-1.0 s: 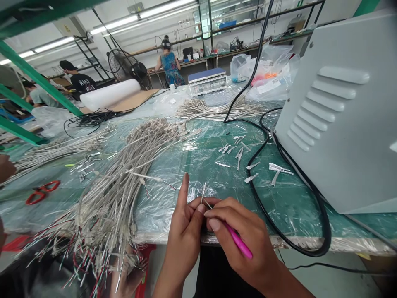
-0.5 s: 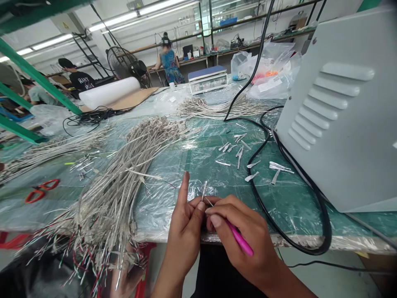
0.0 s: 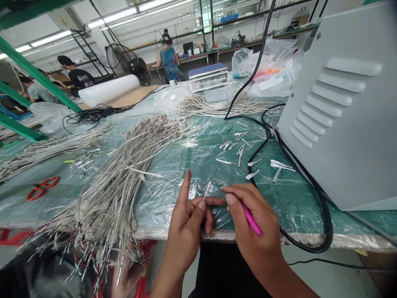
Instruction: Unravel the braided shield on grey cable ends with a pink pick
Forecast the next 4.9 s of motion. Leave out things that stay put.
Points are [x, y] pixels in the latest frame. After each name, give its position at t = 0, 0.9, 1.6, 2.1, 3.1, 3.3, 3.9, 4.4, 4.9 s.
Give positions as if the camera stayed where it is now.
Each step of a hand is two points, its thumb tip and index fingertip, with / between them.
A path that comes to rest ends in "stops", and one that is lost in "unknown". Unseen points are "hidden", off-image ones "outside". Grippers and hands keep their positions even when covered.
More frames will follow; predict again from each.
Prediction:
pink-handled pick: [247, 214] [238, 233] [243, 230] [238, 236] [252, 215] [252, 229] [244, 237] stops
right hand: [229, 200]/[219, 194] [219, 218]/[207, 222] [225, 210]/[212, 210] [219, 219]/[206, 225] [235, 197]/[224, 194] [231, 206]/[218, 207] [221, 218]/[206, 226] [222, 218]/[208, 231] [223, 219]/[208, 230]

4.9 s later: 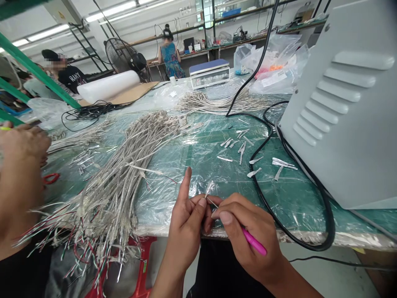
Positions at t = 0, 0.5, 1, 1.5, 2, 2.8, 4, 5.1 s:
pink-handled pick: [246, 234] [251, 223] [248, 235] [248, 234] [245, 231] [241, 210] [263, 244] [273, 223]
grey shielded cable: [205, 197] [206, 198] [206, 198] [206, 198] [206, 198] [214, 210] [214, 200] [218, 201]
left hand: [206, 196]/[188, 170] [208, 196]/[190, 169] [208, 197]/[188, 170] [208, 198]/[188, 170] [208, 197]/[188, 170] [215, 209]/[200, 172] [215, 205]/[222, 194] [220, 205]/[226, 200]
right hand: [224, 216]/[210, 227] [231, 202]/[219, 204] [228, 216]/[213, 225] [226, 216]/[214, 228] [225, 209]/[215, 219] [222, 196]/[218, 200] [241, 218]/[230, 225] [257, 197]/[244, 196]

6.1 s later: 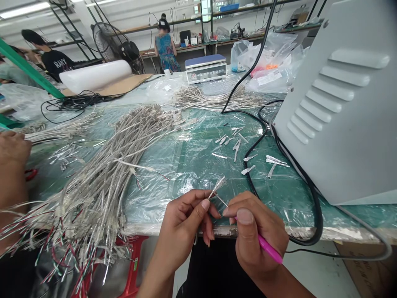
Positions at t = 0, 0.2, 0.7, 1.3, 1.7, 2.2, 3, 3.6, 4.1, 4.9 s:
pink-handled pick: [258, 238] [257, 236] [259, 246] [256, 240] [257, 229] [262, 246] [259, 238] [260, 236] [258, 240] [255, 233]
right hand: [238, 211]/[227, 220] [239, 207]/[227, 217] [242, 218]/[228, 227] [238, 211]/[225, 222] [240, 201]/[227, 208] [251, 220]/[232, 222] [242, 211]/[228, 220] [242, 208]/[230, 216] [240, 211]/[229, 221] [240, 205]/[228, 211]

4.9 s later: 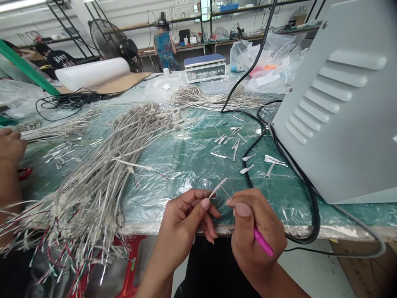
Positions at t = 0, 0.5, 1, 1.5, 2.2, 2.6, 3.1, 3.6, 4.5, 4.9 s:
pink-handled pick: [254, 232] [264, 225] [257, 243] [257, 240] [256, 241] [257, 240] [262, 227] [264, 246] [255, 236] [254, 234]
left hand: [210, 201]/[216, 199] [208, 201]/[214, 201] [209, 201]/[214, 199] [209, 202]/[213, 200] [207, 199]/[213, 197] [208, 199]/[215, 200] [211, 204]/[218, 205] [205, 198]/[210, 191] stops
right hand: [240, 203]/[228, 210] [253, 201]/[237, 202] [245, 217]/[226, 223] [245, 212]/[227, 219] [243, 215]/[226, 223] [244, 213]/[227, 220] [250, 198]/[232, 206] [254, 219]/[233, 221] [237, 209]/[225, 218] [236, 208]/[225, 218]

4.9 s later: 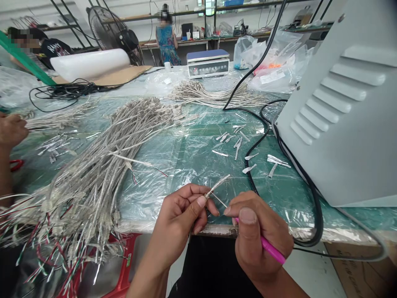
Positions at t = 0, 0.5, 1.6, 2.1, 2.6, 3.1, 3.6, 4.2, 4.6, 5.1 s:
pink-handled pick: [259, 238] [263, 237] [262, 239] [259, 242] [258, 242] [258, 241] [258, 244] stops

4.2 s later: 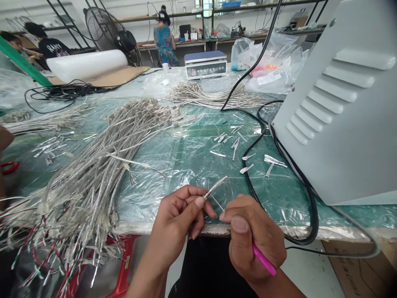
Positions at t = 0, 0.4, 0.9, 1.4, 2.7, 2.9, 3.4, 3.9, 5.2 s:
pink-handled pick: [252, 247] [251, 244] [252, 244] [250, 244] [255, 249] [253, 244] [251, 240] [254, 239] [258, 198]
left hand: [205, 196]/[210, 194] [205, 196]/[210, 195] [201, 194]/[208, 193] [201, 195]/[208, 194] [203, 195]/[209, 194] [203, 196]/[208, 194] [202, 195]/[207, 192] [201, 195]/[202, 196] [200, 199]/[208, 184]
right hand: [236, 216]/[224, 224] [234, 213]/[223, 223] [236, 214]/[224, 223] [232, 214]/[222, 222] [240, 216]/[225, 225] [237, 213]/[225, 223] [234, 211]/[224, 223] [236, 210]/[224, 219] [241, 183]/[237, 177]

